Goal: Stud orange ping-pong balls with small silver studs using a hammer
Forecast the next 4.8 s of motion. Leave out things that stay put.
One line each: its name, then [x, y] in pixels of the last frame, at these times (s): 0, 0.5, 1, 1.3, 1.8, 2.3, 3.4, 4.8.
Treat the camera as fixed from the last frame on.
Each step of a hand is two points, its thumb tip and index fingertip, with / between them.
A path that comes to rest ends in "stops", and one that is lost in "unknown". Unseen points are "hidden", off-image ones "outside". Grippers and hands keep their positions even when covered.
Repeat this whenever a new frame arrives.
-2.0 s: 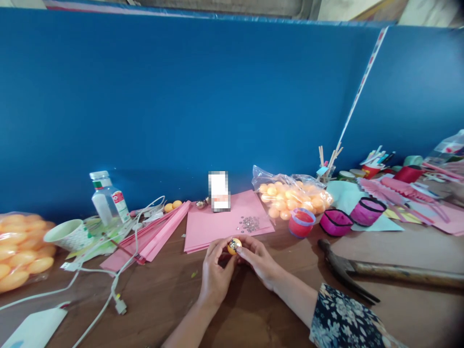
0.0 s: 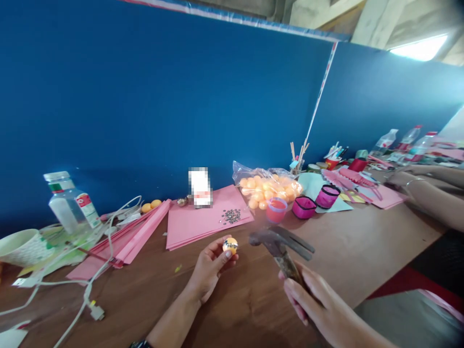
claw hammer with wooden handle: [294, 274] [282, 279] [278, 284] [276, 284] [277, 279] [278, 275] [273, 272] [271, 273]
left hand: [231, 251]/[229, 234] [236, 256]/[232, 237] [235, 255]/[231, 237] [235, 256]/[230, 236] [233, 252]/[227, 234] [226, 245]/[228, 237] [226, 247]/[226, 235] [223, 244]/[224, 235]
right hand: [289, 280]/[283, 284] [275, 286]/[269, 275] [274, 293]/[266, 268] [270, 293]/[262, 274] unknown

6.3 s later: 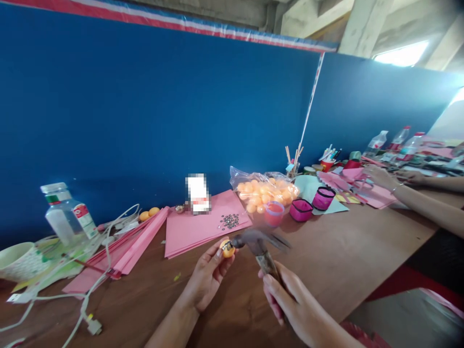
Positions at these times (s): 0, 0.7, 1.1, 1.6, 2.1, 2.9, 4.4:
orange ping-pong ball with silver studs: [227, 248] [225, 245] [225, 248] [223, 249] [211, 242] stops
claw hammer with wooden handle: [273, 276] [275, 277] [298, 271] [349, 265] [335, 242] stops
left hand: [222, 250]/[226, 237] [218, 248]/[223, 237] [220, 249]/[220, 235] [221, 249]/[220, 238] [214, 244]/[210, 234] [208, 244]/[204, 234] [212, 247]/[208, 236]
right hand: [267, 274]/[269, 289] [267, 273]/[269, 288] [286, 267]/[285, 271] [324, 257]/[318, 251] [310, 234]/[303, 228] [217, 225]/[218, 226] [217, 242]/[218, 247]

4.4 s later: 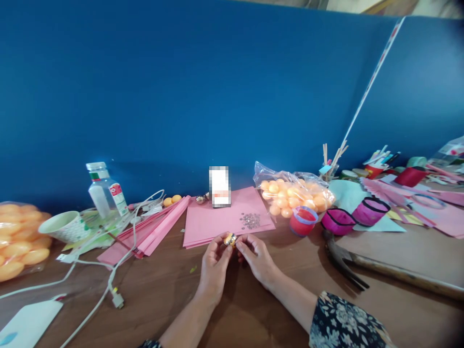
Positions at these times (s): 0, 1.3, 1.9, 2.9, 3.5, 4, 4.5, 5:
right hand: [237, 243]/[237, 247] [237, 244]/[236, 249] [238, 244]/[235, 249] [237, 245]/[235, 253] [237, 244]/[235, 252] [237, 244]/[235, 251] [235, 253]/[235, 238] [237, 249]/[236, 238]

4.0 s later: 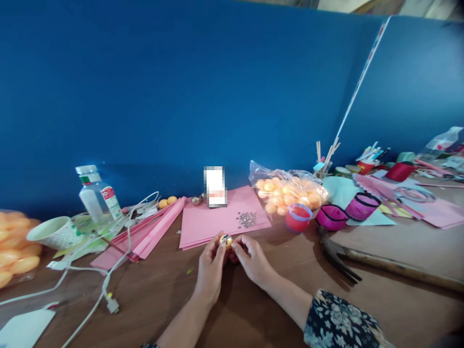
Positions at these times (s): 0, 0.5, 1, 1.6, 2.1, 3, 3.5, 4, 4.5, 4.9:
left hand: [225, 242]/[222, 231] [228, 244]/[225, 232] [227, 244]/[228, 236] [228, 244]/[229, 236] [225, 245]/[225, 232] [233, 247]/[227, 230] [228, 244]/[222, 231] [232, 246]/[227, 233] [232, 246]/[227, 233] [228, 245]/[222, 231]
right hand: [233, 244]/[231, 250] [231, 252]/[231, 237] [233, 249]/[232, 238] [232, 251]/[231, 237] [235, 244]/[235, 235] [239, 239]/[234, 236] [257, 223]/[252, 220] [250, 227]/[245, 225] [252, 225]/[248, 227] [248, 229]/[246, 231]

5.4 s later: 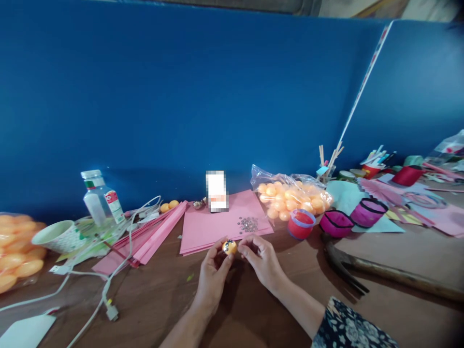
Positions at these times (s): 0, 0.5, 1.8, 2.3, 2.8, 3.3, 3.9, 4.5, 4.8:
right hand: [241, 246]/[242, 250] [239, 247]/[238, 248] [237, 249]/[237, 254] [236, 251]/[237, 256] [237, 251]/[237, 256] [236, 252]/[237, 256] [237, 252]/[239, 256] [237, 252]/[243, 251] [236, 252]/[236, 242]

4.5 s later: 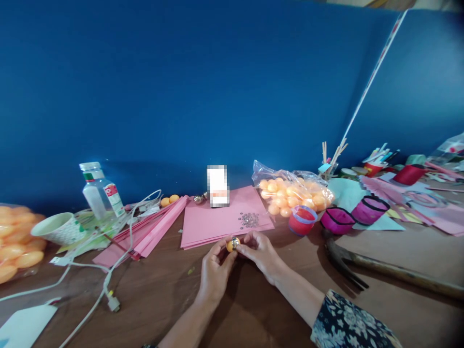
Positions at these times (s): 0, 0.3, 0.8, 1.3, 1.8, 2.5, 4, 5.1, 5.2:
left hand: [237, 251]/[232, 237] [233, 248]/[229, 234] [228, 244]/[229, 238] [227, 243]/[229, 237] [234, 248]/[230, 232] stops
right hand: [238, 246]/[244, 246] [237, 246]/[238, 237] [235, 252]/[234, 242] [234, 255]/[235, 240] [241, 243]/[237, 237] [241, 240]/[236, 239] [259, 226]/[256, 225] [248, 242]/[242, 241] [249, 242]/[241, 241]

